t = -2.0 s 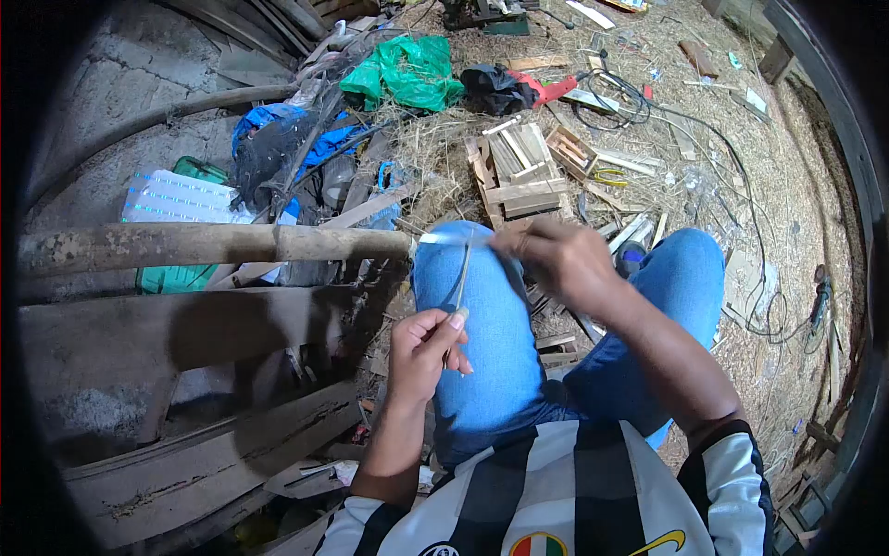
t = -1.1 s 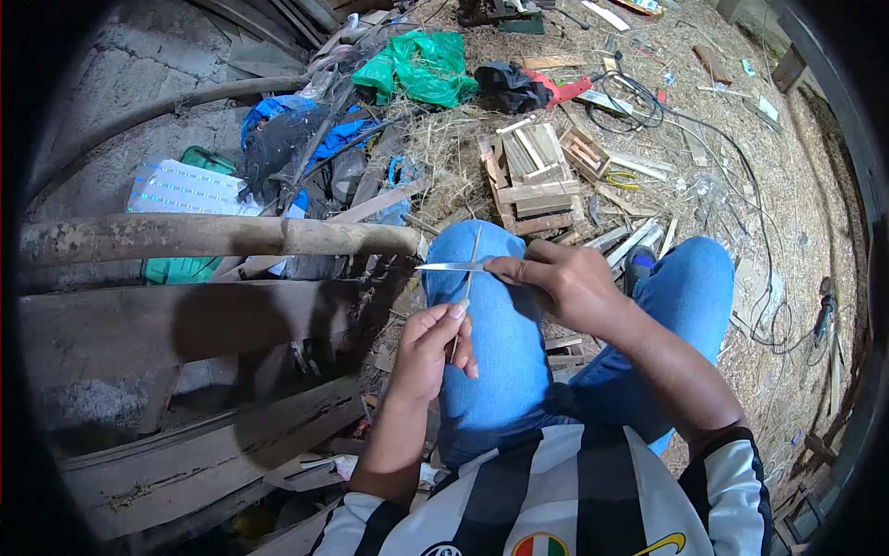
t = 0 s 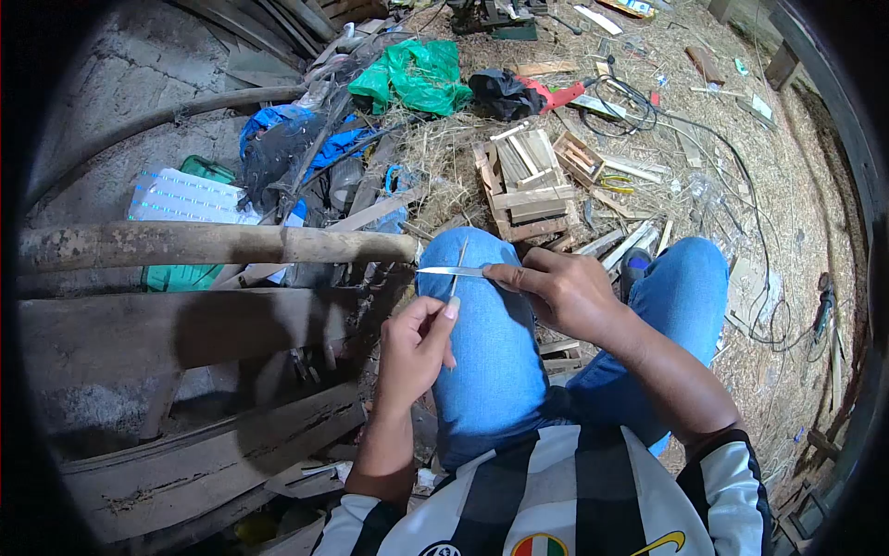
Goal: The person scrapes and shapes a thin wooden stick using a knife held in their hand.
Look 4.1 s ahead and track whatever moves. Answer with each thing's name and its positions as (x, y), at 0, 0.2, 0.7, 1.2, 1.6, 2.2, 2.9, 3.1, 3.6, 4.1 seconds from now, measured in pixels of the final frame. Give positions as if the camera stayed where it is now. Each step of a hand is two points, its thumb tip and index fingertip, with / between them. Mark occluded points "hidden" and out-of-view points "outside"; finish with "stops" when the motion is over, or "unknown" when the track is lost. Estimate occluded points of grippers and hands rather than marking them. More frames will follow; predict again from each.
small metal knife: (464, 271) (453, 288) (457, 273) (461, 262) (460, 274) (455, 282) (453, 279) (453, 284) (456, 281) (463, 266)
thin wooden stick: (453, 292) (461, 286) (470, 294) stops
left hand: (453, 306)/(453, 326) (463, 308)/(464, 330) (473, 310)/(468, 332) stops
right hand: (535, 292)/(491, 270) (516, 311)/(481, 287) (519, 298)/(486, 272) (517, 289)/(490, 264) (525, 301)/(487, 274) (522, 304)/(490, 277) (523, 299)/(485, 278) (526, 304)/(485, 277) (522, 308)/(487, 281) (523, 294)/(494, 268)

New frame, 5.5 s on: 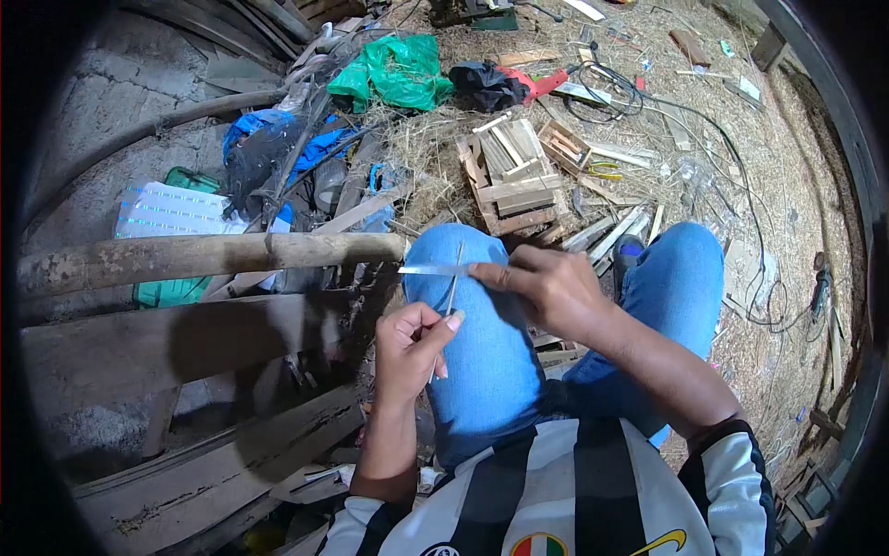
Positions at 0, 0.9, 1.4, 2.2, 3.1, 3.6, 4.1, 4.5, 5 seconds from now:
small metal knife: (443, 270) (439, 277) (441, 276) (448, 271) (442, 289) (449, 274) (441, 272) (451, 270) (439, 290)
left hand: (457, 316)/(445, 338) (453, 310)/(450, 336) (459, 311)/(454, 336) (463, 311)/(455, 335) (462, 320)/(450, 342) (461, 320)/(447, 343) (469, 312)/(461, 331) (456, 342)/(461, 366) (453, 335)/(459, 352)
right hand: (526, 281)/(484, 257) (513, 297)/(468, 273) (513, 297)/(473, 273) (520, 291)/(479, 266) (512, 307)/(472, 287) (521, 297)/(485, 277) (496, 292)/(472, 271) (502, 295)/(483, 271) (505, 311)/(471, 290)

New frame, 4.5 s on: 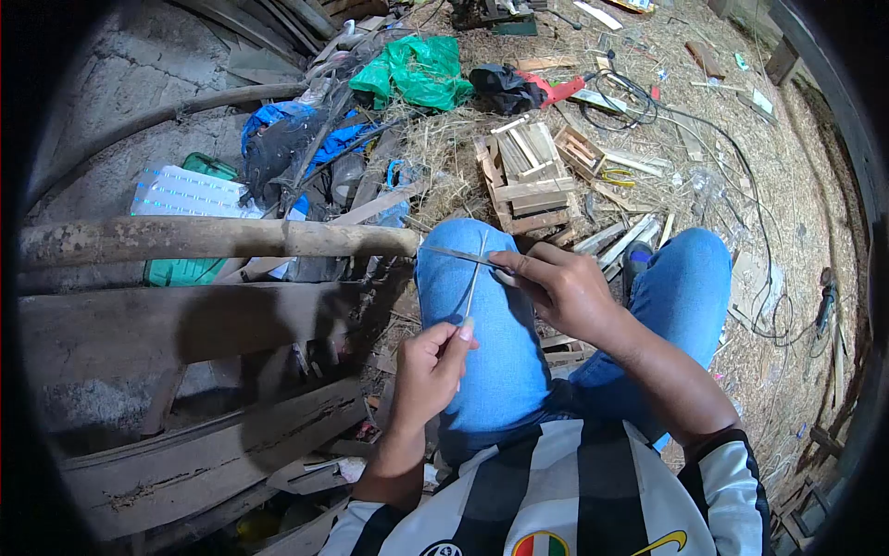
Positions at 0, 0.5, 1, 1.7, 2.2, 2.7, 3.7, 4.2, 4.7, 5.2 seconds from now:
small metal knife: (468, 257) (456, 276) (470, 246) (474, 246) (469, 263) (480, 238) (480, 246) (483, 242) (480, 252) (485, 245)
left hand: (469, 327)/(473, 352) (467, 320)/(471, 339) (469, 329)/(469, 345) (471, 327)/(470, 338) (470, 322)/(466, 336) (472, 324)/(463, 343) (471, 327)/(467, 342) (472, 326)/(469, 340) (472, 317)/(473, 332) (475, 318)/(475, 333)
right hand: (516, 284)/(499, 259) (518, 300)/(486, 278) (528, 282)/(498, 248) (535, 290)/(503, 249) (529, 303)/(499, 267) (537, 282)/(507, 244) (536, 299)/(505, 254) (535, 291)/(508, 248) (523, 304)/(493, 267) (534, 296)/(508, 257)

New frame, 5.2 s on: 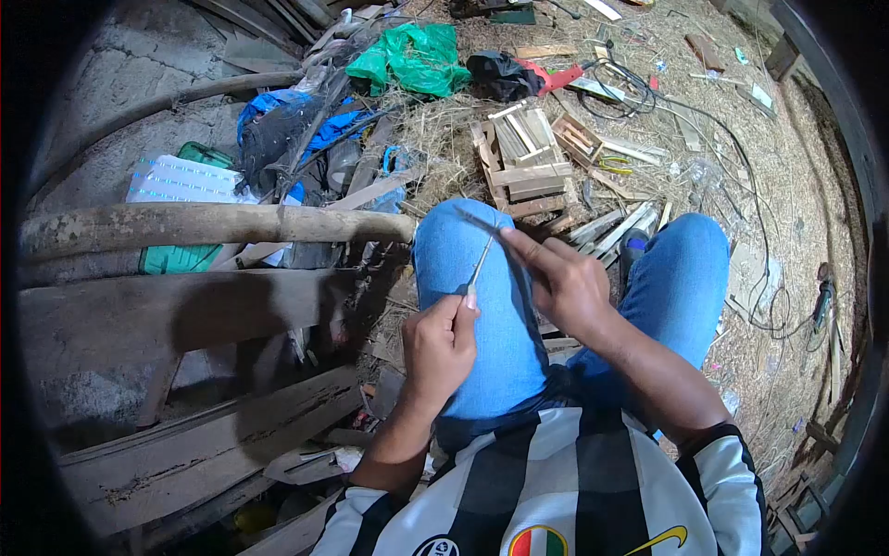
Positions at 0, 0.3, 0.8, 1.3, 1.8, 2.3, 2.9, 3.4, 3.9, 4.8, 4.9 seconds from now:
small metal knife: (482, 224) (477, 233) (474, 235) (470, 240) (479, 224) (478, 222) (476, 219) (469, 221) (470, 227) (489, 221) (479, 232)
left hand: (471, 297)/(472, 313) (469, 297)/(471, 314) (470, 297)/(472, 313) (467, 296)/(472, 311) (464, 293)/(459, 306) (464, 291)/(459, 295) (461, 294)/(456, 303) stops
right hand: (531, 276)/(505, 236) (527, 278)/(503, 240) (524, 281)/(500, 242) (515, 294)/(495, 252) (528, 270)/(504, 232) (524, 266)/(501, 226) (515, 255)/(501, 224) (517, 269)/(493, 230) (520, 275)/(495, 237) (530, 262)/(512, 227) (522, 279)/(504, 244)

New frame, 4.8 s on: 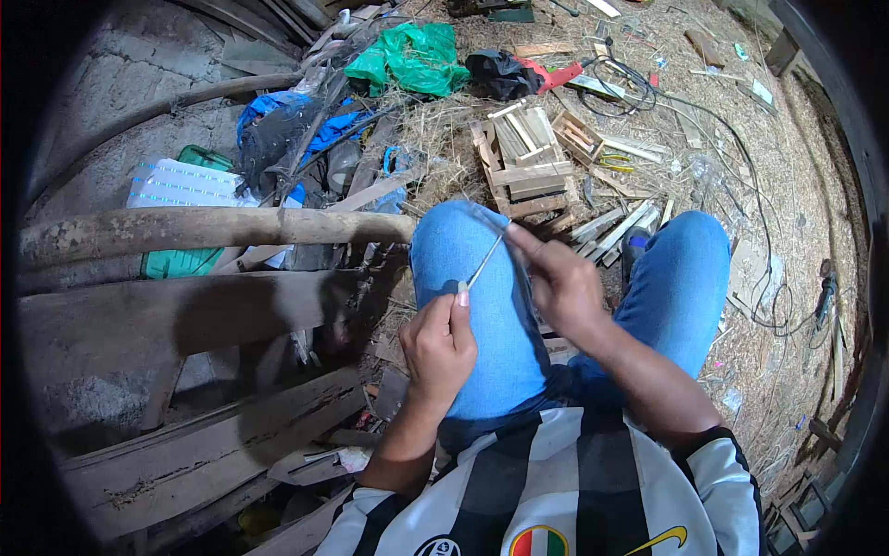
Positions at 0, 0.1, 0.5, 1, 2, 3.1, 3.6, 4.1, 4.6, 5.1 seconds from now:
small metal knife: (489, 222) (479, 233) (481, 236) (474, 243) (483, 244) (470, 221) (469, 226) (473, 233) (492, 210) (478, 266)
thin wooden stick: (475, 274) (475, 274) (475, 274) (475, 275) (481, 277) (469, 268) (470, 264) (473, 267) (443, 250) (393, 213)
left hand: (462, 296)/(460, 306) (461, 296)/(459, 306) (463, 295)/(461, 306) (463, 296)/(461, 306) (469, 296)/(465, 312) (460, 293)/(455, 294) (461, 287)/(461, 296) (463, 286)/(462, 294) (431, 276)/(453, 283) (410, 269)/(425, 241)
right hand: (531, 264)/(512, 228) (523, 280)/(504, 246) (518, 274)/(504, 242) (516, 291)/(496, 252) (522, 288)/(507, 254) (517, 266)/(493, 229) (508, 273)/(490, 235) (514, 277)/(498, 242) (481, 256)/(479, 254) (447, 279)/(435, 287)

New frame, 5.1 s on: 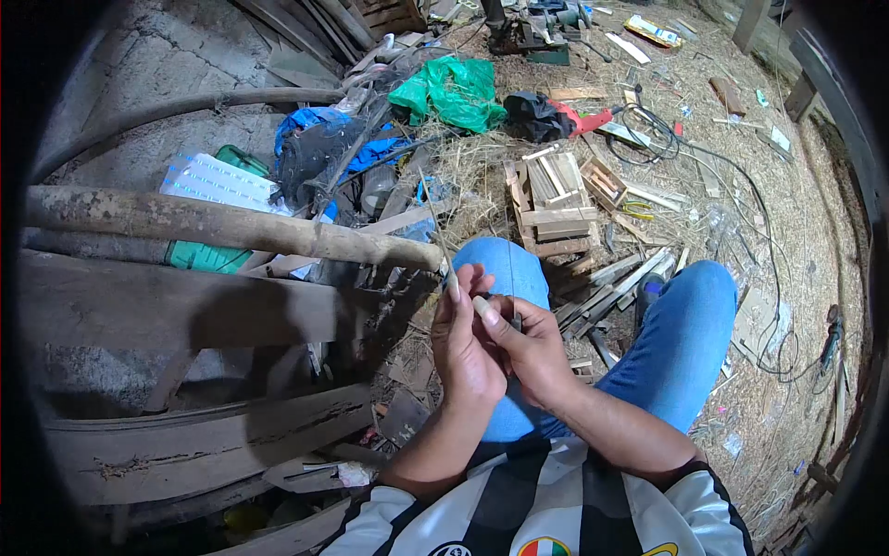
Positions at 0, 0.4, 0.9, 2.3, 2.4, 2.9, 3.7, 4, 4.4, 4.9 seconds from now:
small metal knife: (514, 299) (499, 270) (548, 234) (485, 299) (486, 302) (518, 245) (505, 283) (506, 268) (503, 302) (502, 305)
thin wooden stick: (442, 243) (430, 253) (445, 282) (489, 283) (495, 284) (504, 297) (500, 302) (497, 301) (494, 293) (505, 287)
left hand: (453, 295)/(467, 272) (447, 297)/(460, 272) (472, 299)/(473, 269) (497, 314)/(503, 311) (502, 315)/(506, 311) (505, 329)/(507, 333) (501, 322)/(508, 328) (499, 323)/(504, 332) (503, 314)/(510, 326) (514, 315)/(522, 328)
right hand: (487, 308)/(474, 314) (480, 305)/(466, 309) (517, 267)/(522, 289) (524, 295)/(538, 282) (526, 294)/(540, 283) (558, 245)/(568, 240) (544, 270)/(554, 267) (547, 268)/(557, 263) (543, 299)/(556, 285) (548, 287)/(554, 283)

